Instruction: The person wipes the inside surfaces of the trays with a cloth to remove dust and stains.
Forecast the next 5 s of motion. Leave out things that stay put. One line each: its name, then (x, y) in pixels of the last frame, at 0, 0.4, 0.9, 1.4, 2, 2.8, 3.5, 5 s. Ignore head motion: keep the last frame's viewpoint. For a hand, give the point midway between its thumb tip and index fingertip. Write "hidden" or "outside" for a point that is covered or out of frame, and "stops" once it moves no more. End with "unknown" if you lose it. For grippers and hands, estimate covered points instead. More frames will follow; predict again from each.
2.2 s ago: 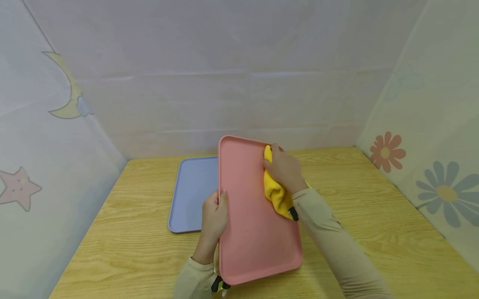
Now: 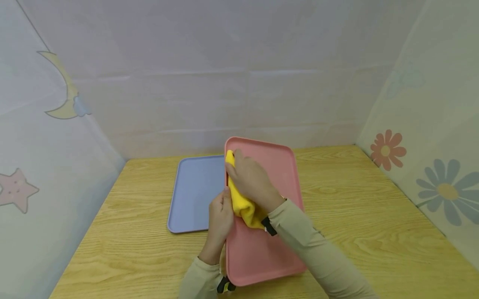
pink tray: (263, 208) (264, 209) (265, 210) (262, 209) (260, 210) (256, 209) stops
yellow cloth with black trim: (246, 197) (247, 197) (251, 198) (255, 197) (267, 197) (287, 196) (290, 195) (264, 198)
left hand: (237, 195) (237, 196) (235, 198) (229, 198) (226, 198) stops
right hand: (236, 162) (236, 163) (240, 165) (245, 166) (256, 165) (282, 161) (286, 161) (257, 162)

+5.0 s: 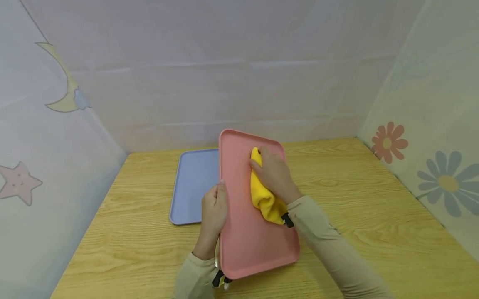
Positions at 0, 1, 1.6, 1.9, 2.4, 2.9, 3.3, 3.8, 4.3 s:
yellow cloth with black trim: (266, 191) (251, 194) (247, 196) (248, 197) (252, 200) (261, 198) (268, 198) (276, 195) (287, 193)
left hand: (227, 192) (234, 191) (238, 188) (238, 188) (234, 189) (228, 189) (225, 188) (223, 188) (220, 189)
right hand: (259, 156) (242, 160) (236, 161) (236, 165) (237, 173) (246, 170) (253, 168) (263, 165) (278, 161)

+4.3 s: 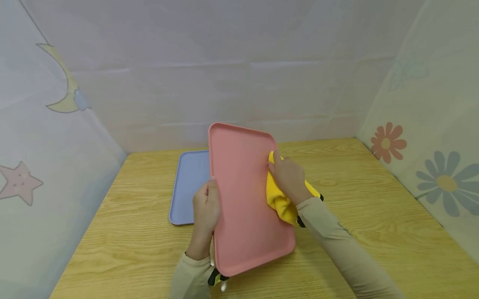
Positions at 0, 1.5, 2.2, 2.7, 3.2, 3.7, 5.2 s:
yellow cloth with black trim: (287, 193) (266, 199) (247, 204) (241, 207) (241, 207) (242, 208) (266, 197)
right hand: (277, 161) (255, 168) (234, 173) (225, 178) (224, 180) (225, 181) (254, 165)

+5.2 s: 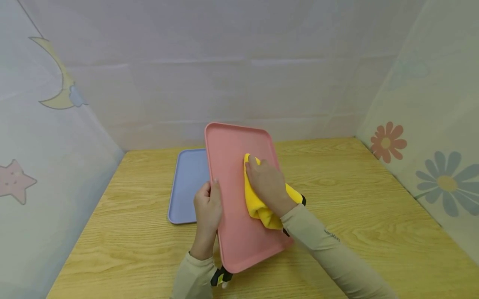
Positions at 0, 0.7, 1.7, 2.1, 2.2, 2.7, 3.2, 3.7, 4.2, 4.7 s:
yellow cloth with black trim: (266, 197) (283, 194) (271, 202) (263, 208) (262, 209) (253, 214) (250, 218) (250, 220) (252, 219) (259, 214)
left hand: (222, 188) (223, 188) (220, 187) (218, 187) (218, 187) (217, 185) (216, 185) stops
right hand: (255, 164) (276, 162) (259, 173) (249, 180) (247, 181) (235, 188) (222, 201) (219, 205) (222, 205) (233, 194)

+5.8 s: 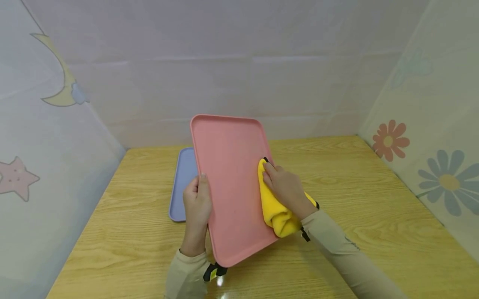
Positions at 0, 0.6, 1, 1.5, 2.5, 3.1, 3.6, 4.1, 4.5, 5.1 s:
pink tray: (235, 187) (234, 187) (235, 187) (236, 188) (233, 186) (234, 185) (232, 181) (228, 180) stops
yellow cloth with black trim: (282, 203) (282, 202) (281, 204) (277, 208) (252, 221) (250, 227) (255, 221) (273, 211) (283, 208) (289, 207)
left hand: (212, 180) (211, 182) (211, 183) (212, 184) (207, 183) (207, 183) (206, 181) (203, 181) stops
right hand: (269, 171) (273, 169) (273, 172) (265, 178) (224, 207) (219, 222) (226, 210) (251, 187) (266, 180) (272, 178)

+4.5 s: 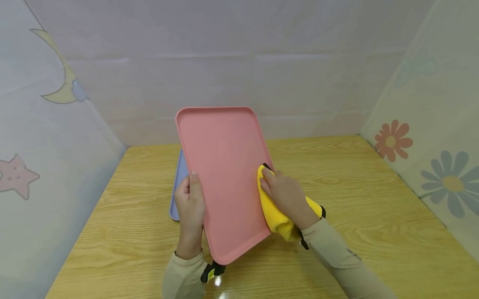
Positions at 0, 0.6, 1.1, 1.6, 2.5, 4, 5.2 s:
yellow cloth with black trim: (285, 208) (291, 207) (289, 207) (283, 206) (260, 216) (278, 214) (277, 219)
right hand: (268, 180) (274, 177) (274, 178) (265, 179) (233, 198) (255, 190) (256, 196)

